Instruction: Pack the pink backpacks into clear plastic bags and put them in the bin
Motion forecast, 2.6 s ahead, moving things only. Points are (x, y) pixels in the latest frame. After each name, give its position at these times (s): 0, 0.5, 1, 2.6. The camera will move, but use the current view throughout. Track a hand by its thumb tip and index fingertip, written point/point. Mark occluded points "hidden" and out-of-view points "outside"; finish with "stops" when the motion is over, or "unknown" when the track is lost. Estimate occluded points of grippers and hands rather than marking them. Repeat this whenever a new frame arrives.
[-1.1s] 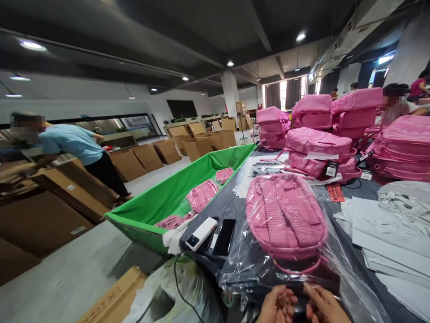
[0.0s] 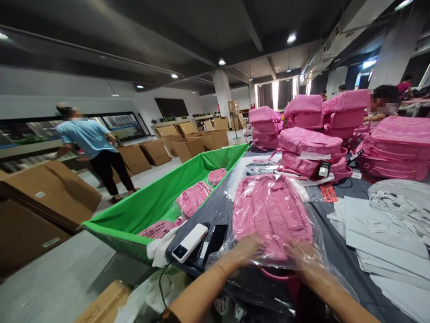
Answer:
left hand: (266, 256)/(264, 252) (285, 258)/(282, 249) (292, 298)/(282, 277) (323, 314)/(322, 319)

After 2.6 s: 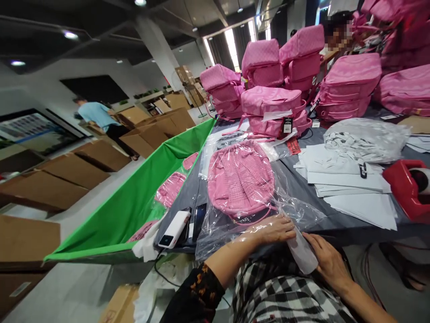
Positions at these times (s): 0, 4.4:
left hand: (291, 237)/(291, 240) (196, 260)/(206, 258)
right hand: (315, 255)/(303, 238) (330, 202)/(326, 207)

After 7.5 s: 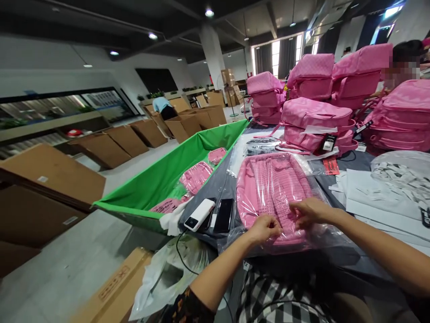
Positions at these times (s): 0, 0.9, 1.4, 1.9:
left hand: (283, 232)/(278, 235) (257, 229)/(254, 233) stops

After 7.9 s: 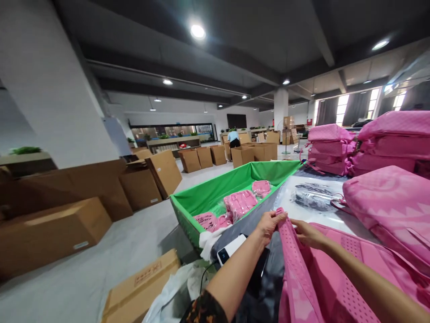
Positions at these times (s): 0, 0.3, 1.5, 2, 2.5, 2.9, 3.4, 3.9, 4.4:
pink backpack: (339, 283) (354, 313) outside outside outside outside outside (357, 308) outside
left hand: (290, 213)/(285, 220) (300, 213)/(296, 213) (342, 231)/(329, 230) (386, 272)/(387, 268) outside outside outside (339, 251)/(326, 228) (339, 270)/(336, 254)
right hand: (288, 234)/(282, 228) (311, 242)/(308, 242) outside outside outside outside (429, 265)/outside (378, 272)/(373, 250) (401, 305)/(388, 284)

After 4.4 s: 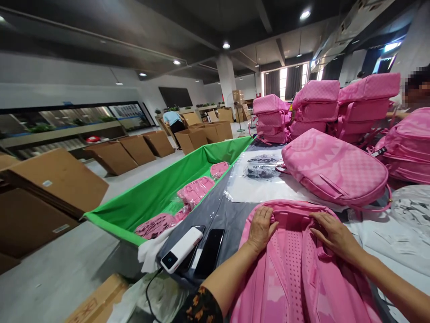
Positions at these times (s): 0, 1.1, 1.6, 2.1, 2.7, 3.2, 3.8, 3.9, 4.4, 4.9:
pink backpack: (299, 269) (296, 251) (293, 250) (296, 251) (293, 241) (292, 238) (300, 280) (304, 292) (296, 277) (295, 255)
left hand: (277, 221)/(274, 210) (314, 223)/(310, 219) (312, 226)/(309, 225) (310, 220)/(307, 218) (362, 283)/(363, 288) (335, 239)/(328, 230) (273, 225)/(276, 220) (273, 229)/(276, 230) (272, 209)/(270, 210) (305, 232)/(292, 211)
right hand: (312, 227)/(306, 216) (318, 206)/(322, 214) (322, 209)/(328, 215) (323, 208)/(328, 213) unknown

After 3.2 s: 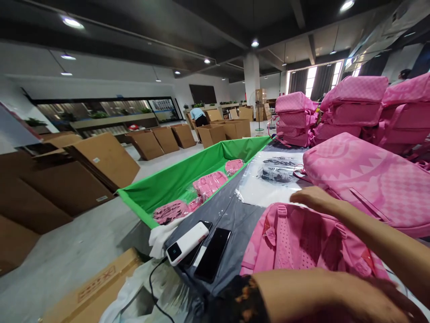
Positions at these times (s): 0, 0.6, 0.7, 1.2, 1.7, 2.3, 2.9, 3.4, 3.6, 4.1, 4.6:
pink backpack: (309, 260) (315, 319) outside (308, 309) (310, 281) (312, 285) (310, 307) (315, 315) (311, 314) outside (294, 271)
left hand: (370, 277)/(357, 262) (286, 239)/(290, 234) (286, 244)/(289, 245) (286, 219)/(284, 220) (326, 257)/(311, 226) (324, 246)/(315, 223) outside outside outside outside (314, 291)/(303, 244)
right hand: (296, 200)/(296, 205) (340, 267)/(335, 249) (344, 278)/(338, 260) (314, 234)/(319, 230) (330, 226)/(322, 220) (331, 223)/(326, 213) (310, 275)/(298, 257) outside outside (311, 274)/(299, 252) (305, 220)/(299, 218)

